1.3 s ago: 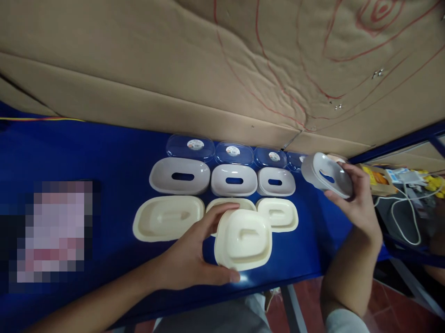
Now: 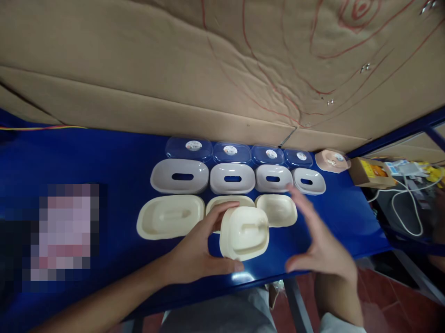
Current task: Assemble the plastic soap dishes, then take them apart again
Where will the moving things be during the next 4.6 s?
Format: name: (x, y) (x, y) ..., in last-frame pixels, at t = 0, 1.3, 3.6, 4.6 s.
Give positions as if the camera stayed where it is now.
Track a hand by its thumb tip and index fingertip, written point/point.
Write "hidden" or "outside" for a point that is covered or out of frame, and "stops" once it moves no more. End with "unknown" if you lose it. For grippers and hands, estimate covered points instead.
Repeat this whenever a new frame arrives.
small cream soap dish base: (244, 232) (312, 210) stops
pink soap dish: (332, 163) (332, 163) (255, 274) (254, 260)
small clear soap dish lid: (334, 158) (334, 158) (333, 172) (320, 162)
left hand: (243, 270)/(240, 205) (242, 257)/(255, 234) outside/(258, 238) (247, 321)/(249, 220)
right hand: (281, 261)/(291, 196) (314, 226)/(303, 209) (327, 176)/(333, 166) (298, 262)/(290, 205)

